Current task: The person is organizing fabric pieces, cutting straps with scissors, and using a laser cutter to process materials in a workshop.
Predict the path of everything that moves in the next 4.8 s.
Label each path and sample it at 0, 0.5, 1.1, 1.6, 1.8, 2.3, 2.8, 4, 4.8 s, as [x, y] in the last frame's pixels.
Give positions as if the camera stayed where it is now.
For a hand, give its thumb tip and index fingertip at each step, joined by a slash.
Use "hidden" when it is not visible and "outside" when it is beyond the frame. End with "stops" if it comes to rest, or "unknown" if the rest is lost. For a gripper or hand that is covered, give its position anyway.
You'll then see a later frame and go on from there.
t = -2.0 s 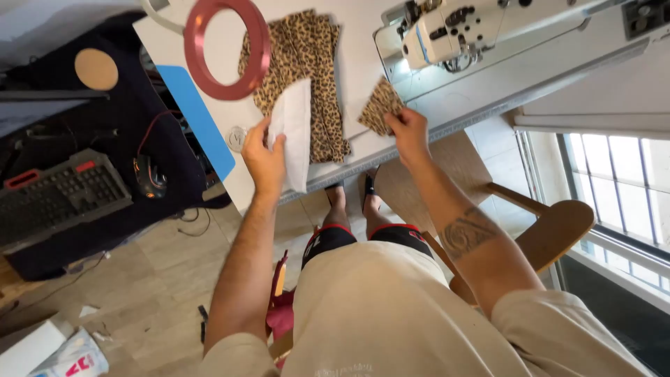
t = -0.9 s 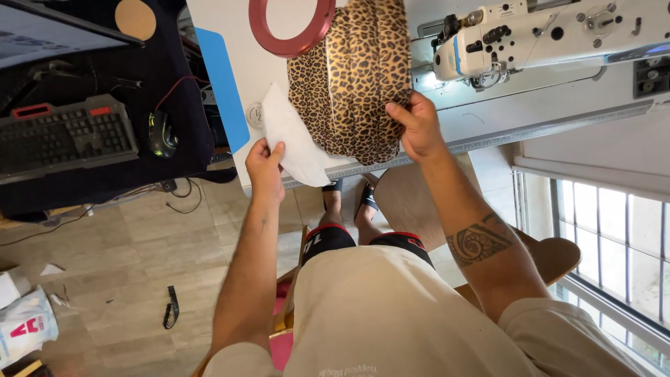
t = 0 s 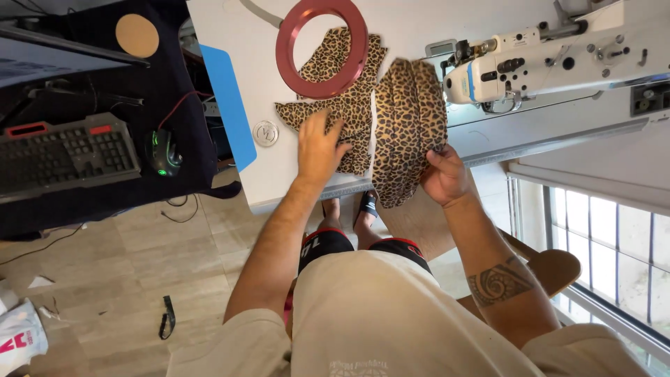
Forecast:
small leopard fabric triangle: [399, 116] [399, 116] [399, 116] [399, 116] [399, 116] [395, 121] [414, 128] [402, 152] [299, 104]
white-backed leopard fabric piece: [319, 115] [334, 118] [247, 73] [240, 67] hidden hidden hidden hidden hidden
large rounded leopard fabric piece: [408, 128] [386, 158] [402, 180] [302, 103] [274, 76] [274, 76] [270, 71] [258, 61] [258, 61]
bunch of small white fabric pieces: hidden hidden hidden hidden [354, 72] [354, 72] [354, 72] [330, 69] [257, 80]
left hand: [349, 144]/[342, 122] [325, 114]/[311, 95] [252, 75]/[232, 60] [235, 73]/[220, 58] [213, 70]/[214, 68] [330, 102]/[311, 84] [263, 103]/[254, 96] [333, 82]/[332, 68] [253, 90]/[235, 67]
right hand: [426, 151]/[418, 134] [405, 179]/[401, 167] [420, 199]/[412, 185] [320, 109]/[316, 89] [310, 112]/[316, 100] [397, 132]/[409, 130] [423, 140]/[425, 139] [417, 156]/[422, 157] [313, 110]/[319, 110]

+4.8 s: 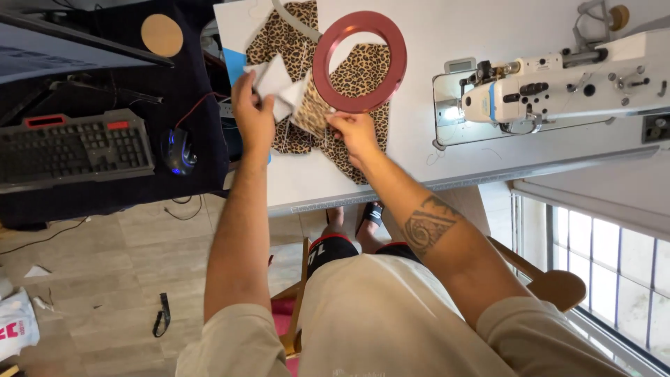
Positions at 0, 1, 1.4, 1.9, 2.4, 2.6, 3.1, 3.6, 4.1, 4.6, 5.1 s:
round logo patch: hidden hidden hidden hidden hidden hidden [278, 149] [273, 150] [268, 187] [316, 200] [383, 176]
angular leopard fabric panel: [359, 105] [402, 147] [375, 170] [337, 124] [319, 84] stops
angular leopard fabric panel: hidden [414, 98] [414, 133] [401, 138] [403, 142] [405, 144] [410, 144] [424, 158] [409, 238] [377, 173] [380, 172]
left hand: [269, 93]/[252, 70] [376, 169]/[360, 156] [342, 190]/[348, 181] [304, 155]/[304, 158] [249, 103]/[247, 90] [268, 158]/[264, 150] [286, 153]/[273, 145] [280, 150]/[272, 147] [270, 194]/[265, 194] [321, 209]/[315, 208] [394, 201]/[385, 203]
right hand: [327, 117]/[333, 117] [425, 181]/[425, 172] [428, 178]/[437, 176] [422, 175]/[426, 168] [426, 177]/[426, 172] [429, 179]/[432, 174] [429, 215]/[436, 206] [448, 203]/[454, 201] [433, 230]/[432, 220] [437, 164]/[449, 155] [442, 223]/[447, 216]

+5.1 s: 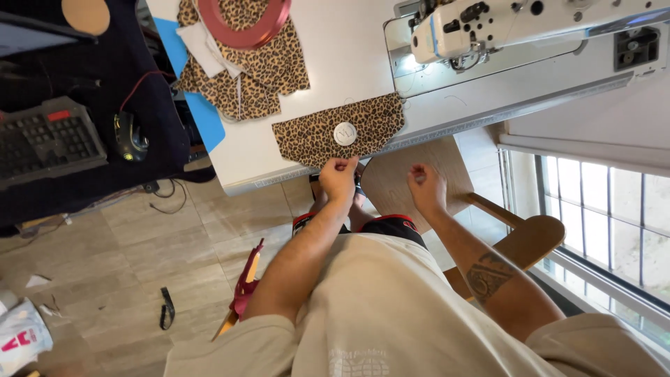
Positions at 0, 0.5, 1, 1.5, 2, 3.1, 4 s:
round logo patch: [344, 134] [347, 134] [347, 129] [250, 221] [238, 280] [159, 315] outside
left hand: [359, 159]/[351, 162] [345, 148]/[345, 117] [347, 144]/[347, 112] [254, 225]/[244, 211] [233, 286]/[226, 280] [136, 324]/[140, 322] outside
right hand: [410, 175]/[415, 167] [419, 203]/[420, 197] [427, 208]/[429, 200] [404, 202]/[405, 196] [344, 212]/[345, 203] [148, 260]/[147, 254] [69, 164]/[54, 144]

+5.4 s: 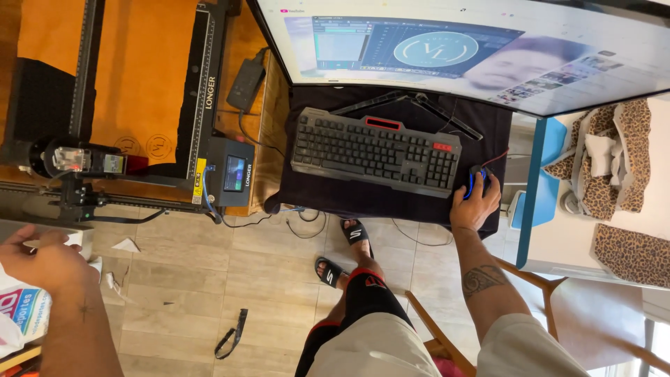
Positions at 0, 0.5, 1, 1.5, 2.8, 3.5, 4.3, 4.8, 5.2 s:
laser cutter head with red shield: [92, 160] [76, 147] [94, 141] [98, 118] [124, 107] [131, 103] [123, 100] [130, 105] [114, 108]
left hand: [52, 242]/[32, 230] [75, 180]/[51, 160] [65, 154]/[73, 129] [71, 131]/[83, 106] [111, 113]/[113, 89] [116, 107]/[117, 86] [156, 125]/[157, 129] [116, 97]/[122, 86] [104, 102]/[98, 102]

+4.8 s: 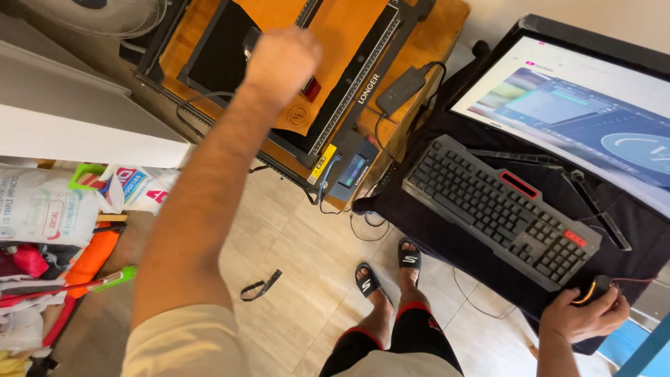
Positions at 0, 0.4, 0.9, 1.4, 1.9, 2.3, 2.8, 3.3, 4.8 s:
black LED computer mouse: [594, 290] [591, 283] [599, 289] [599, 286] [598, 287] [602, 293] [599, 294] [596, 313] hidden
left hand: [294, 65]/[304, 57] [287, 68]/[283, 67] [325, 205]/[325, 197] [331, 250]/[331, 243] [330, 329]/[327, 327] [320, 329]/[319, 318] [323, 340]/[322, 332] [316, 353]/[325, 345] outside
right hand: [582, 289]/[613, 287] [576, 285]/[610, 278] [575, 278]/[606, 280] [569, 278]/[604, 280] [579, 281]/[607, 280] [584, 288]/[607, 282] [584, 285]/[613, 285] [483, 304]/[504, 288] outside

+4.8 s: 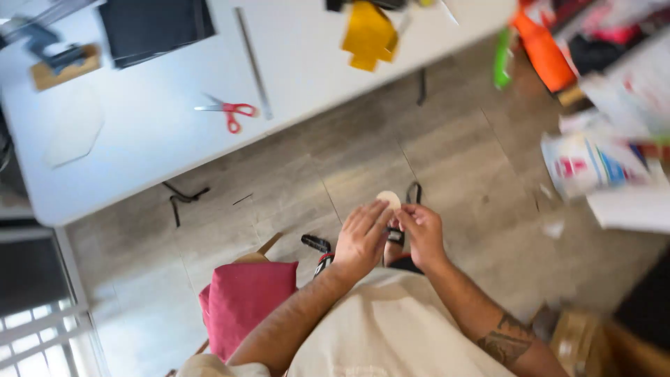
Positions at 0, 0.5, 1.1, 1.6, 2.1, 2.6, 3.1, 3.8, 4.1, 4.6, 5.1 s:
round logo patch: [388, 201] [284, 121] [239, 73] [268, 64] [310, 34] [292, 61] [290, 62] [329, 44] [323, 54] [297, 103] [280, 113]
left hand: [388, 229]/[393, 210] [283, 130]/[278, 124] [227, 79]/[227, 76] [258, 71]/[255, 65] [302, 37]/[299, 32] [283, 62]/[286, 55] [277, 64]/[285, 61] [320, 42]/[328, 37] [313, 55]/[316, 51] [289, 103]/[289, 101] [273, 112]/[276, 108]
right hand: [397, 211]/[396, 210] [326, 115]/[324, 120] [248, 70]/[249, 69] [276, 61]/[277, 60] [348, 30]/[347, 33] [331, 43]/[329, 44] outside [382, 20]/[381, 20] [360, 28]/[361, 32] [308, 66]/[304, 64] outside

